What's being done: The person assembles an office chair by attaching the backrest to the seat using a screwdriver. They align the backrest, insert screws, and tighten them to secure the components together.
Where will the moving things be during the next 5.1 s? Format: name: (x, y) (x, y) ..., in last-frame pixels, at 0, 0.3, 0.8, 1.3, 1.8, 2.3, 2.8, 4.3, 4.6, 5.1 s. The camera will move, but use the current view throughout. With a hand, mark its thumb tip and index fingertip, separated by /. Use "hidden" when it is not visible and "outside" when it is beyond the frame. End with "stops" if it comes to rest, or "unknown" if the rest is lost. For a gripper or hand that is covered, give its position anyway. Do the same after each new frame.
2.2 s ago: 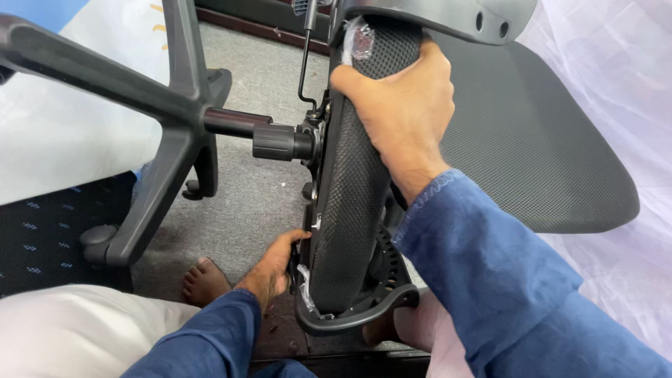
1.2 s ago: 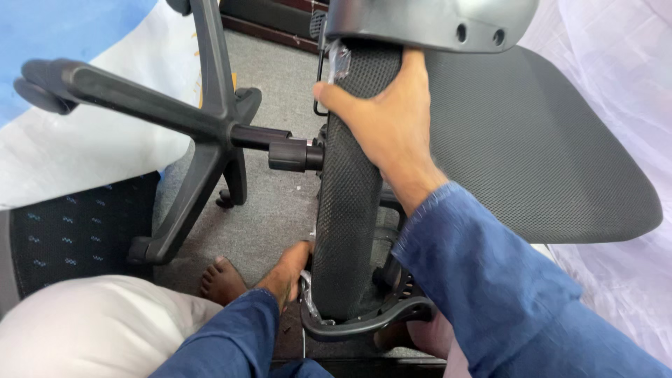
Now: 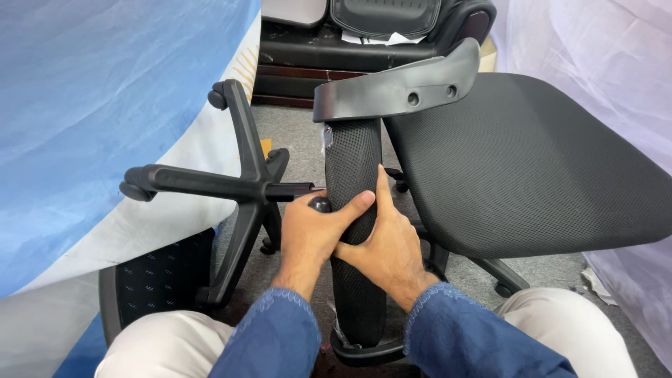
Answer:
black office chair with armrests: (354, 200) (353, 201) (355, 203) (358, 197) (347, 188) (347, 175) (339, 154) (340, 159) (343, 161) (335, 161)
black office chair without armrests: (520, 168) (520, 168) (520, 168) (533, 171) (538, 163) stops
black-handled screwdriver: (319, 206) (330, 188) (322, 182) (323, 175) (309, 160) (299, 132) (271, 90) (378, 203) (372, 198) (337, 176)
left hand: (369, 197)/(350, 207) (376, 196)/(329, 207) (357, 181)/(328, 198) (353, 177)/(323, 194) (337, 163)/(312, 181) (329, 135)/(301, 147) (305, 94)/(289, 107) (442, 250)/(449, 214) (443, 264)/(436, 222) (421, 250)/(422, 180)
right hand: (332, 245)/(388, 167) (337, 236)/(382, 169) (482, 233)/(488, 265) (478, 229)/(523, 262) (428, 293)/(440, 312) (465, 281)/(443, 283) (503, 234)/(469, 236) (486, 214)/(427, 243) (509, 220)/(435, 263) (527, 254)/(474, 258)

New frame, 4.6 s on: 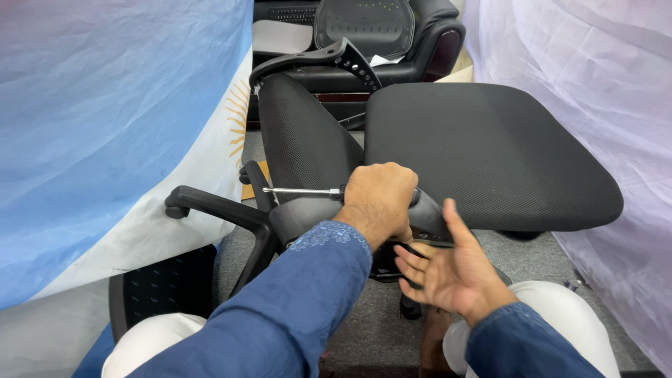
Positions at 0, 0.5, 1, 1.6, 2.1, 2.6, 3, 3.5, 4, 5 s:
black office chair with armrests: (310, 163) (308, 165) (310, 167) (328, 168) (326, 162) (314, 157) (307, 146) (323, 168) (315, 166) (312, 173)
black office chair without armrests: (485, 158) (485, 158) (485, 158) (485, 158) (485, 158) (485, 158) (485, 158) (482, 136) (471, 121) (446, 104)
black-handled screwdriver: (338, 192) (305, 175) (292, 234) (316, 234) (305, 225) (360, 178) (366, 156) (336, 147) (329, 143) (325, 141)
left hand: (404, 242)/(395, 207) (381, 231)/(379, 173) (325, 210)/(302, 198) (328, 176)/(324, 187) (320, 162)/(316, 176) (369, 85)/(387, 112) (361, 79)/(374, 86) (324, 58)/(345, 71) (309, 55)/(337, 70) (296, 56)/(318, 66)
right hand: (458, 200)/(405, 247) (490, 232)/(447, 242) (472, 225)/(446, 219) (464, 170)/(442, 166) (453, 148)/(424, 151) (433, 145)/(411, 147) (438, 186)/(406, 206) (472, 181)/(490, 204) (502, 160)/(510, 169) (402, 215)/(393, 254)

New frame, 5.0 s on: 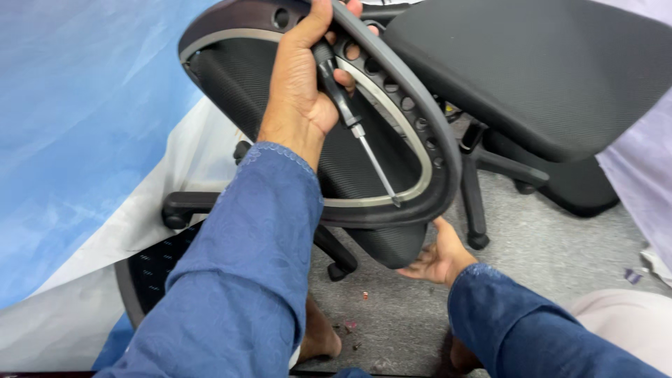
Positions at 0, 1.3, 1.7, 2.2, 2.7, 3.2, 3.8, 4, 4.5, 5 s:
black office chair with armrests: (331, 158) (351, 154) (346, 148) (347, 149) (349, 149) (330, 147) (335, 157) (340, 158) (338, 161) (358, 119)
black office chair without armrests: (530, 68) (530, 68) (530, 68) (530, 68) (530, 68) (530, 68) (515, 76) (514, 66) (452, 33) (452, 33)
black-handled screwdriver: (352, 121) (314, 66) (272, 103) (328, 171) (322, 177) (289, 167) (289, 161) (285, 164) (282, 165) (348, 132)
left hand: outside/(348, 13) outside (321, 85)/(295, 99) (387, 190)/(332, 130) (378, 191)/(322, 140) (345, 191)/(299, 144) (346, 193)/(303, 145) (343, 196)/(303, 158) (337, 196)/(299, 152) (391, 153)/(352, 109)
right hand: (434, 210)/(419, 251) (436, 192)/(428, 192) (433, 189)/(430, 198) (432, 194)/(432, 209) (437, 194)/(432, 206) (441, 181)/(463, 194) (575, 133)/(564, 152) (607, 108)/(600, 130) (451, 176)/(421, 190) (472, 144)/(458, 147)

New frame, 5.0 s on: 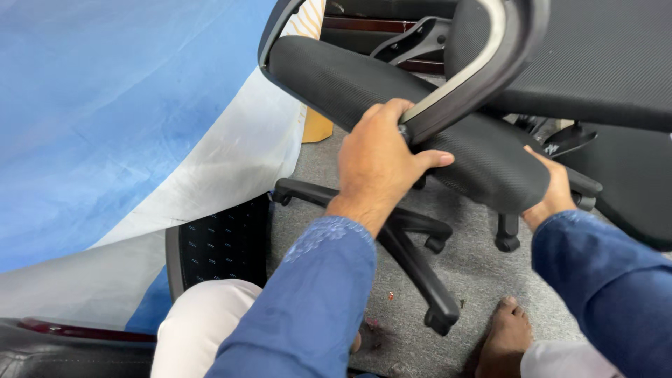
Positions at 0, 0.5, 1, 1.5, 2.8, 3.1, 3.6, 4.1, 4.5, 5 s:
black office chair with armrests: (410, 116) (423, 106) (400, 131) (389, 173) (438, 192) (464, 233) (483, 244) (531, 242) (482, 230) (480, 235)
black-handled screwdriver: (404, 132) (438, 135) (422, 191) (413, 257) (448, 339) (396, 364) (392, 346) (396, 218) (316, 201) (307, 254)
left hand: (452, 159)/(411, 107) (476, 134)/(438, 103) (457, 183)/(421, 159) (444, 245)/(414, 227) (467, 345)/(461, 329) (418, 349)/(400, 342) (412, 355)/(394, 301) (414, 226)/(388, 181) (346, 165)/(324, 159) (352, 237)/(326, 217)
right hand: (534, 148)/(515, 150) (549, 118)/(529, 126) (532, 128)/(508, 134) (515, 158)/(500, 165) (469, 260)/(441, 231) (463, 334)/(416, 264) outside/(653, 293) (497, 333)/(532, 317) (562, 345)/(612, 349) (621, 304)/(663, 320)

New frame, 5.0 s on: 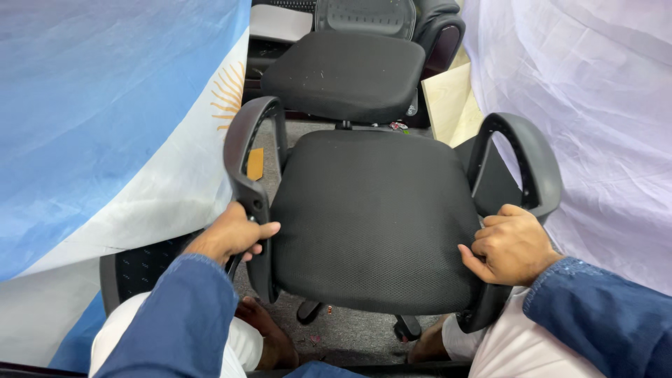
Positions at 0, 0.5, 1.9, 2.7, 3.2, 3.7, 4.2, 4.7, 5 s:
black office chair with armrests: (373, 215) (364, 211) (328, 164) stops
black-handled screwdriver: (239, 247) (237, 255) (342, 225) (208, 231) (135, 226) (138, 221) (136, 234) (139, 229) (135, 225)
black slotted chair backrest: (142, 273) (142, 273) (142, 273) (158, 265) (150, 276) (171, 268) (172, 261) (172, 247) (166, 241)
blue and white flag: (110, 126) (110, 126) (110, 126) (110, 126) (110, 126) outside outside outside outside
left hand: (277, 228)/(257, 215) (271, 219)/(252, 214) (378, 232)/(342, 196) (143, 281)/(129, 279) (144, 250)/(144, 247) (124, 233)/(120, 243) (106, 176)/(103, 188) (26, 181)/(31, 192) (127, 156)/(121, 148)
right hand: (463, 250)/(488, 257) (449, 231)/(468, 239) (348, 239)/(348, 231) (179, 252)/(208, 254) (99, 235)/(139, 239) (128, 248)/(156, 237) (131, 261)/(160, 239) (133, 256)/(159, 234) (128, 253)/(154, 233)

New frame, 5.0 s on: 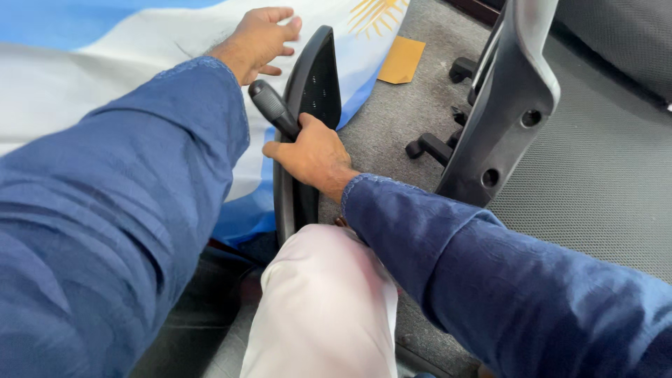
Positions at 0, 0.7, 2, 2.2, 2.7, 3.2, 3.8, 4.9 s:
black-handled screwdriver: (284, 119) (406, 37) hidden hidden hidden hidden outside outside
black slotted chair backrest: (304, 152) (369, 126) hidden hidden hidden outside outside outside
left hand: (304, 21)/(293, 8) (356, 257)/(320, 187) outside outside outside (640, 323)/(667, 278) (614, 300)/(641, 266) (553, 199)/(601, 160)
right hand: (268, 150)/(295, 136) outside/(367, 13) unknown

